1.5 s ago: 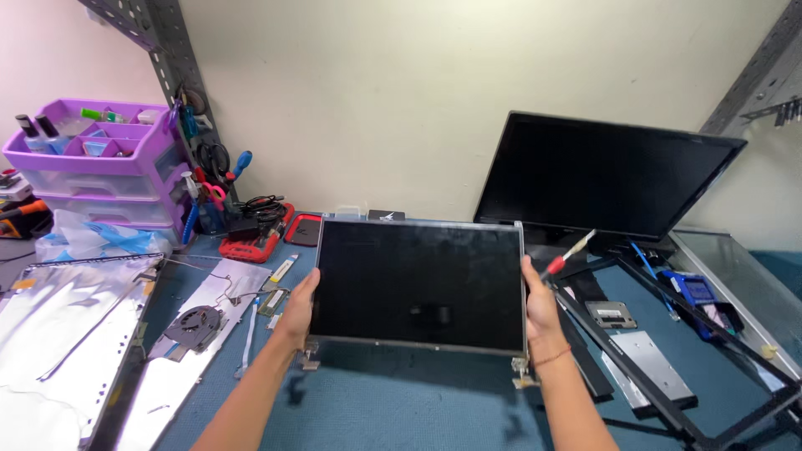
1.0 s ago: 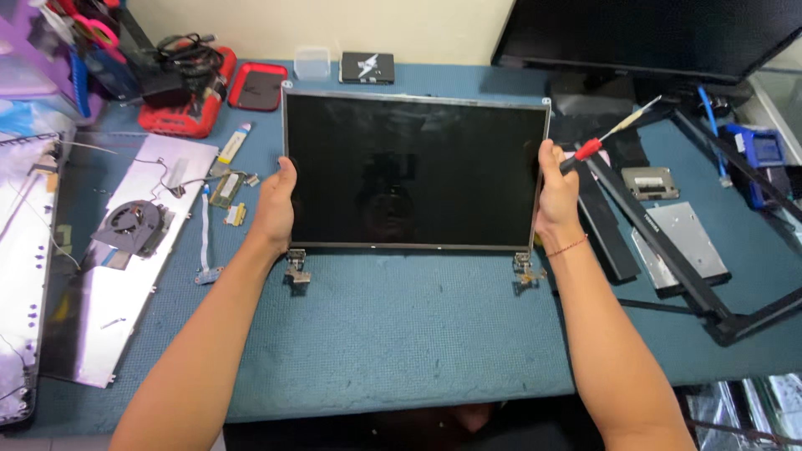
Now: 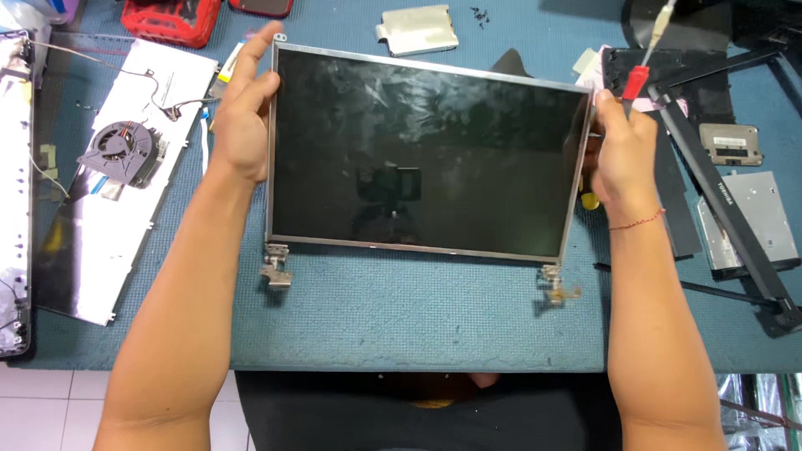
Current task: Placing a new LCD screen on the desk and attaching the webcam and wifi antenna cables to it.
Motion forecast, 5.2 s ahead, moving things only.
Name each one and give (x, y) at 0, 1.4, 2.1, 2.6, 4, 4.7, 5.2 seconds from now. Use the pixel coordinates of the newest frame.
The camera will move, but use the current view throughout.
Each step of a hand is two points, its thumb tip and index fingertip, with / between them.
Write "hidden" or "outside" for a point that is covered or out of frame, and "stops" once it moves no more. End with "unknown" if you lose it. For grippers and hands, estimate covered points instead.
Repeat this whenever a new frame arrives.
LCD panel with hinges: (424, 150) (420, 204) stops
red and black handled blade tool: (640, 75) (489, 104) stops
left hand: (271, 84)/(278, 32) (316, 122)/(297, 110) (277, 98)/(279, 83) (275, 94)/(273, 92) (285, 109)/(281, 109) (296, 112)/(298, 111) (322, 126)/(324, 123)
right hand: (603, 99)/(604, 121) (544, 125)/(542, 107) (578, 136)/(582, 110) (578, 136)/(577, 114) (583, 146)/(581, 128) (580, 138)/(580, 128) (568, 140)/(575, 124)

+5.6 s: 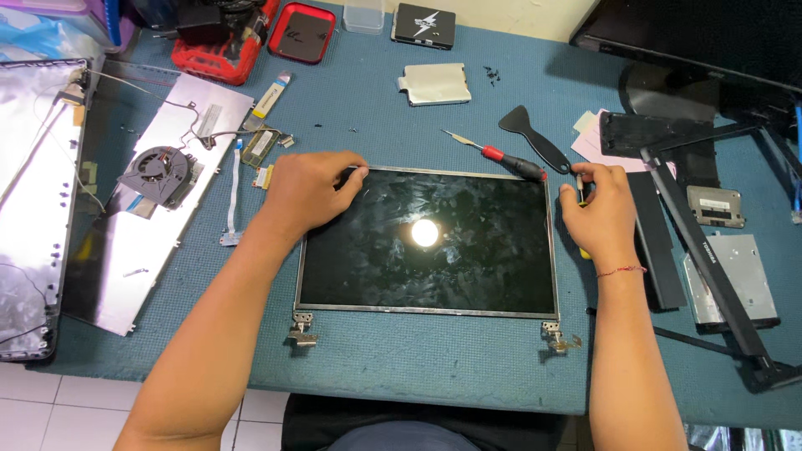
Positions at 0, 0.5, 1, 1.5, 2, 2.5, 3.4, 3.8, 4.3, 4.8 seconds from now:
foil-lined laptop lid cover: (31, 207) (31, 207) (31, 207) (26, 187) outside outside outside (425, 53) (436, 95) (421, 104)
grey display and webcam cable: (70, 94) (70, 94) (70, 94) (69, 87) (7, 99) outside outside (572, 103) (568, 171) (539, 171)
left hand: (364, 175)/(363, 173) (364, 176)/(364, 172) (254, 182)/(247, 181) (155, 268)/(153, 257) (156, 302)/(158, 276) (138, 228)/(159, 171) (261, 144)/(300, 107) (247, 143)/(259, 131) (259, 139)/(264, 131) (262, 129)/(291, 129)
right hand: (565, 196)/(574, 178) (432, 215)/(418, 196) (130, 249)/(124, 231) (101, 240)/(120, 236) (85, 267)/(87, 257) (154, 176)/(133, 156) (441, 175)/(449, 157) (512, 239)/(499, 225) (632, 166)/(620, 193) (512, 202)/(534, 222)

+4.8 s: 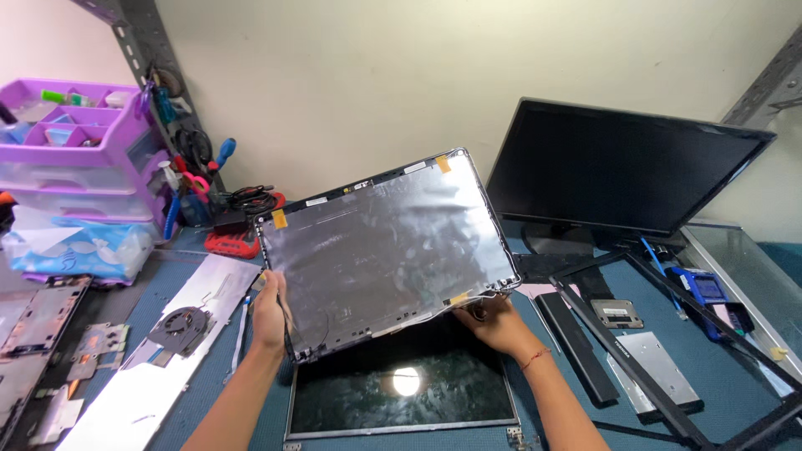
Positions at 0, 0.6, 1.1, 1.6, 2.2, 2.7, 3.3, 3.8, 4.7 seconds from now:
LCD panel with hinges: (401, 376) (401, 376) (406, 377) (410, 379) (417, 384) (419, 398) (417, 418) (422, 371) (437, 423)
foil-lined laptop lid cover: (382, 254) (382, 252) (375, 249) (352, 218) (346, 226) (338, 194) (388, 231) (401, 264) (404, 268)
grey display and webcam cable: (474, 293) (465, 292) (462, 281) (451, 225) (442, 237) (426, 173) (472, 245) (466, 275) (474, 270)
left hand: (267, 280)/(288, 279) (267, 278)/(286, 270) (265, 271)/(278, 269) (235, 270)/(253, 259) (230, 266)/(253, 259) (233, 247)/(253, 251) (304, 236)/(315, 253) (318, 251)/(327, 269) (302, 289)/(295, 273)
right hand: (457, 317)/(478, 332) (456, 369)/(463, 317) (467, 386)/(467, 311) (450, 338)/(475, 337) (458, 333)/(487, 347) (477, 367)/(512, 366) (508, 416)/(560, 414) (512, 403)/(527, 399) outside/(504, 449)

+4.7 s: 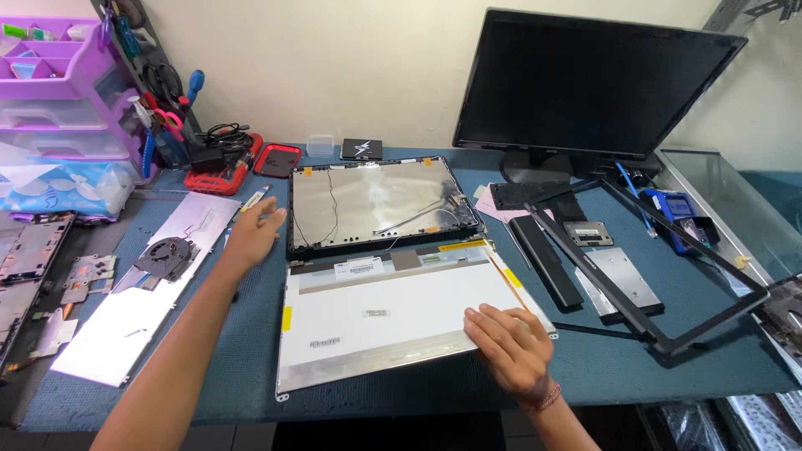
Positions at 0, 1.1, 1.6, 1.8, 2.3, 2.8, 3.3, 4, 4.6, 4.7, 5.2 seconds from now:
grey display and webcam cable: (447, 203) (447, 203) (447, 203) (460, 196) (492, 161) (514, 127) (568, 95) (577, 94) (442, 187) (446, 193) (449, 221)
left hand: (283, 216)/(276, 204) (315, 266)/(317, 255) (340, 223)/(339, 211) (340, 212)/(340, 201) (317, 224)/(318, 208) (320, 224)/(321, 208) (315, 225)/(307, 208) (316, 223)/(313, 206) (357, 221)/(373, 202) (366, 215)/(395, 221) (396, 157)/(402, 139)
right hand: (472, 345)/(465, 330) (442, 392)/(439, 340) (488, 205)/(480, 189) (476, 202)/(460, 189) (488, 169)/(483, 162) (514, 128)/(512, 125) (572, 103)/(574, 104) (572, 104)/(585, 94) (431, 194)/(431, 183) (444, 198)/(442, 187) (455, 236)/(453, 223)

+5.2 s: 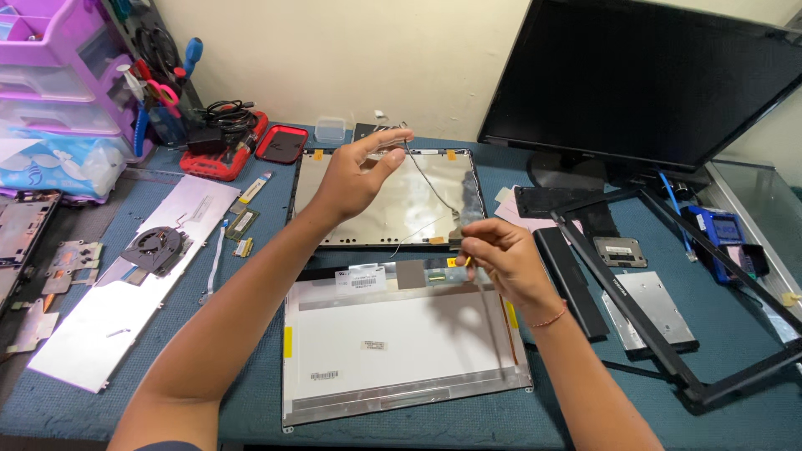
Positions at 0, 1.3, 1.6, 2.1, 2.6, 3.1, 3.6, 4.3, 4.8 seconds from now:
grey display and webcam cable: (461, 234) (433, 254) (434, 255) (438, 258) (439, 254) (443, 247) (438, 258) (424, 265) (418, 267)
left hand: (405, 160)/(413, 138) (426, 271)/(431, 246) (425, 269)/(431, 252) (427, 264)/(431, 255) (429, 256)/(432, 249) (431, 259)/(435, 245) (436, 264)/(442, 242) (430, 237)/(426, 216) (403, 218)/(408, 184)
right hand: (466, 252)/(465, 237) (444, 268)/(439, 256) (443, 265)/(440, 257) (447, 266)/(443, 261) (448, 262)/(445, 254) (456, 253)/(452, 242) (438, 267)/(442, 253) (432, 274)/(428, 263) (429, 283)/(426, 273)

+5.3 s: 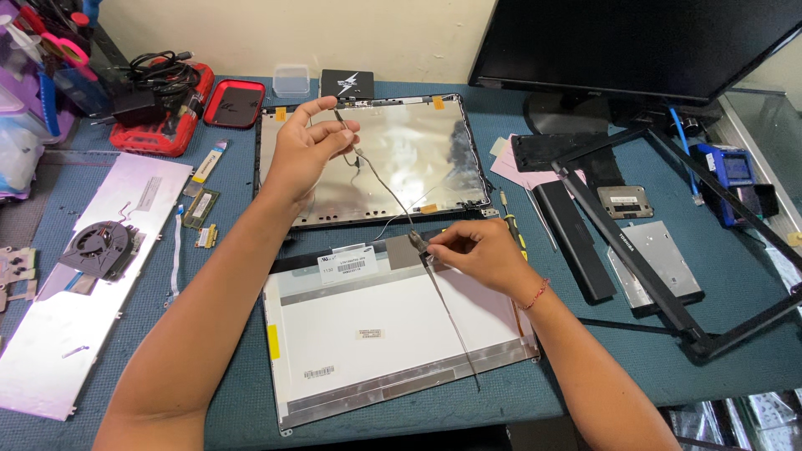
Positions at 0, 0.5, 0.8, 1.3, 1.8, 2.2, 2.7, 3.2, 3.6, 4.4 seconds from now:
left hand: (350, 139)/(334, 108) (336, 146)/(334, 126) (335, 169)/(350, 143) (405, 237)/(414, 222) (437, 275)/(428, 244) (435, 258)/(430, 244) (427, 252)/(430, 244) stops
right hand: (435, 259)/(432, 251) (437, 259)/(434, 253) (436, 257)/(434, 252) (441, 248)/(443, 244) (439, 243)/(439, 229) (437, 249)/(428, 237) (439, 248)/(433, 238) stops

